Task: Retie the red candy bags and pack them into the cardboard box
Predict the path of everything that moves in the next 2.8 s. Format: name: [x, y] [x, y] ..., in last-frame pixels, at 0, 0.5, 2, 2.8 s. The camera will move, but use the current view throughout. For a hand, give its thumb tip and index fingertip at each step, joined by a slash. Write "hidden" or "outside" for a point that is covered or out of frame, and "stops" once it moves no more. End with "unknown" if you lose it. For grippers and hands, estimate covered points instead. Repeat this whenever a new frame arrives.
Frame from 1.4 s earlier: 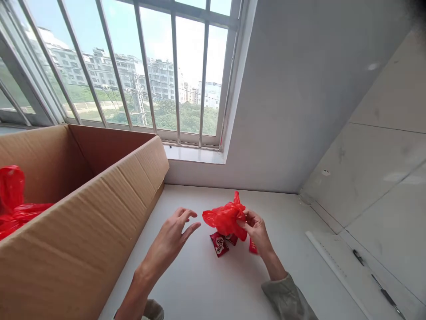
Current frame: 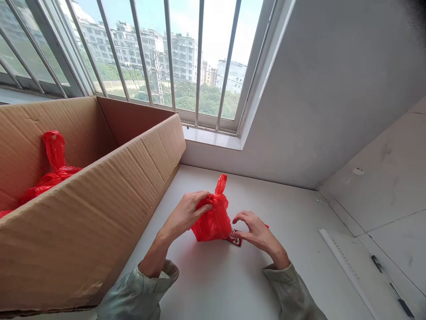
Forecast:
red plastic candy bag: [213, 220] [216, 223] [218, 234] [223, 236]
dark red candy packet: [234, 237] [250, 230] hidden hidden
left hand: [212, 203]/[209, 212] [221, 208]/[218, 218] [208, 214]/[206, 221] [198, 209]/[207, 209]
right hand: [236, 233]/[234, 228] [245, 219]/[241, 213] [242, 216]/[238, 220] [255, 234]/[252, 238]

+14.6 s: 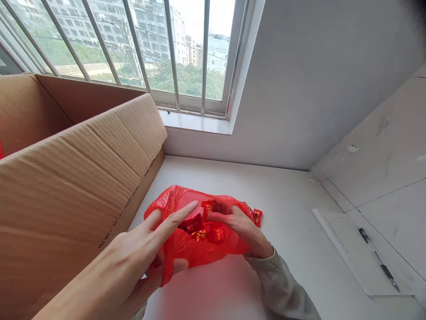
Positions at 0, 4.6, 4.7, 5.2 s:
red plastic candy bag: [200, 229] [220, 233] [221, 232] [238, 240]
right hand: [207, 213]/[200, 209] [291, 200]/[293, 196] [291, 200]/[291, 195] [280, 218]/[278, 224]

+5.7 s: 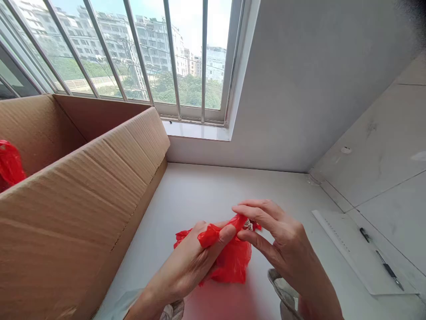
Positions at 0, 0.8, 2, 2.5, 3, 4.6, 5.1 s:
red plastic candy bag: [226, 255] [224, 257] [219, 243] [239, 220] [234, 224] outside [50, 180]
left hand: [241, 232]/[232, 259] [217, 229]/[222, 246] [191, 234]/[185, 252] [181, 220]/[165, 239] [204, 219]/[198, 225] unknown
right hand: [242, 228]/[235, 218] [228, 213]/[210, 206] [259, 205]/[262, 213] [277, 197]/[278, 205] [260, 206]/[253, 209] [48, 123]/[63, 122] [75, 120]/[78, 123]

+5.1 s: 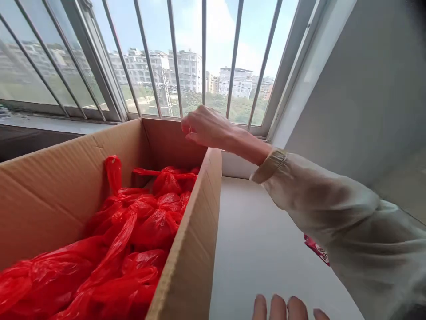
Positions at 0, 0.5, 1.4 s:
right hand: [191, 133]/[187, 136] outside/[415, 317] [330, 244]/[323, 228]

